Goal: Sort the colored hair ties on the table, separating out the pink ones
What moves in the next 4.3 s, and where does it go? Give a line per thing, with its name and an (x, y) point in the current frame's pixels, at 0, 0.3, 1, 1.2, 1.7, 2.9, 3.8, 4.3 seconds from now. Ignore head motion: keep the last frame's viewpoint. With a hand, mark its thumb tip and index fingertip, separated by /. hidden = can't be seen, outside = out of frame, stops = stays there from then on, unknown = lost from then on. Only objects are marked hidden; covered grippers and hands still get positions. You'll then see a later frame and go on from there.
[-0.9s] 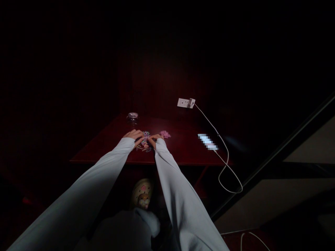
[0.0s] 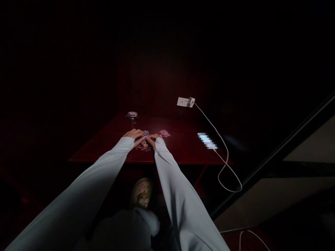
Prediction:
pink hair tie: hidden hidden hidden hidden hidden (147, 138) (167, 132) hidden
right hand: (145, 137)/(144, 139) (145, 137)/(144, 139) (143, 136)/(144, 141) (143, 136)/(144, 141) (143, 137)/(144, 142) (145, 137)/(146, 141) (169, 131)/(168, 133) (170, 127)/(168, 132)

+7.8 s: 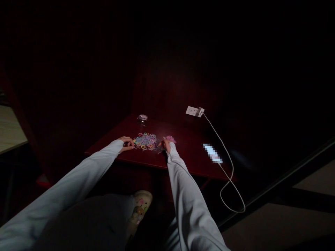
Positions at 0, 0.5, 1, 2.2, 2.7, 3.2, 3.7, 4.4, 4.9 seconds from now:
left hand: (134, 147)/(131, 147) (138, 145)/(138, 138) (146, 148)/(148, 135) (148, 137)/(150, 132) (145, 143)/(151, 136) (147, 136)/(149, 133) (147, 135)/(146, 133) (148, 130)/(149, 132) (149, 137)/(150, 134)

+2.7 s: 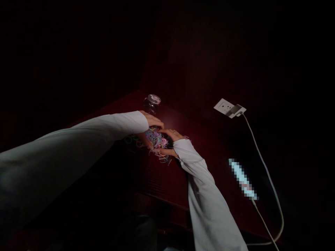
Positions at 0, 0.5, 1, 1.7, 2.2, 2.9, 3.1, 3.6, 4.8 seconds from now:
left hand: (150, 142)/(161, 131) (156, 134)/(160, 128) (155, 130)/(154, 127) (159, 124)/(159, 126) (159, 135)/(159, 130) (162, 125)/(163, 124) (163, 126)/(162, 124) (164, 128)/(160, 130) (164, 124)/(158, 128)
right hand: (157, 149)/(155, 131) (160, 133)/(161, 127) (160, 132)/(161, 129) (168, 125)/(168, 134) (160, 133)/(162, 141) (158, 139)/(158, 141) (159, 137)/(158, 138) (159, 132)/(160, 135) (159, 132)/(160, 133)

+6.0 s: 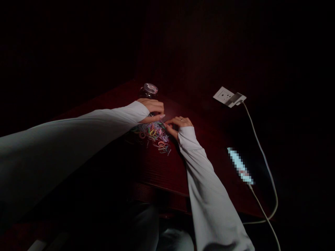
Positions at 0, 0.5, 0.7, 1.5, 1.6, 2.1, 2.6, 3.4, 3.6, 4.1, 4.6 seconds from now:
pink hair tie: hidden hidden hidden (165, 121) (167, 122) (187, 128) hidden hidden hidden hidden hidden
left hand: (163, 116)/(160, 118) (164, 118)/(160, 120) (164, 118)/(160, 120) (164, 118)/(160, 120) (164, 118)/(160, 120) (160, 100)/(155, 109) (162, 97)/(156, 107) (166, 105)/(158, 113) (168, 106)/(159, 114) (167, 113)/(159, 117) (170, 113)/(159, 118)
right hand: (160, 123)/(162, 124) (159, 124)/(161, 124) (159, 123)/(161, 124) (162, 122)/(164, 124) (164, 122)/(167, 124) (187, 128)/(189, 129) (177, 118)/(177, 119) (151, 122)/(153, 124) (151, 122)/(153, 125) (160, 117)/(160, 120) (162, 116)/(162, 119)

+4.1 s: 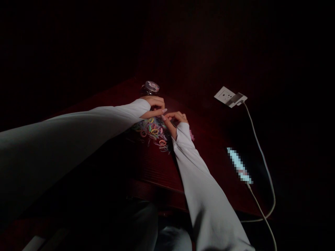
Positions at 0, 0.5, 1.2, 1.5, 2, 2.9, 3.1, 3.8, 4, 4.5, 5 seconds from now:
pile of multicolored hair ties: (151, 130) (151, 130) (151, 130) (151, 130) (151, 130) (151, 130) (151, 130) (151, 130) (157, 131) (162, 131) (160, 131)
pink hair tie: (163, 116) (165, 115) (165, 115) (168, 113) (169, 114) (183, 116) (193, 119) hidden hidden hidden hidden
left hand: (167, 111)/(159, 115) (171, 112)/(159, 116) (168, 110)/(159, 115) (168, 110)/(158, 115) (167, 110)/(158, 115) (167, 112)/(159, 117) (165, 113)/(157, 117) (164, 128)/(162, 117) (161, 129)/(160, 121) (160, 128)/(162, 126) (161, 122)/(161, 123)
right hand: (161, 115)/(160, 119) (163, 114)/(162, 117) (163, 115)/(158, 121) (168, 111)/(160, 118) (172, 108)/(166, 118) (186, 115)/(183, 118) (195, 118)/(192, 120) (194, 119)/(193, 128) (196, 118)/(193, 126) (174, 116)/(174, 124) (164, 130)/(165, 126)

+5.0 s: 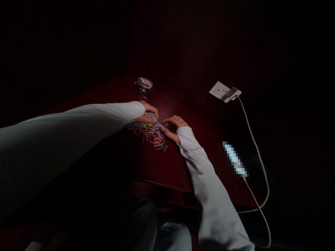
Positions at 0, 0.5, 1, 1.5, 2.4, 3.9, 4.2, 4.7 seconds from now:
pile of multicolored hair ties: (150, 128) (149, 127) (147, 128) (144, 129) (145, 129) (145, 130) (141, 129) (139, 127)
right hand: (158, 127)/(159, 123) (151, 133)/(153, 127) (154, 126)/(155, 126) (162, 115)/(162, 115) (165, 116)/(166, 124) (157, 122)/(157, 132) (155, 125)/(158, 147) (162, 117)/(155, 131)

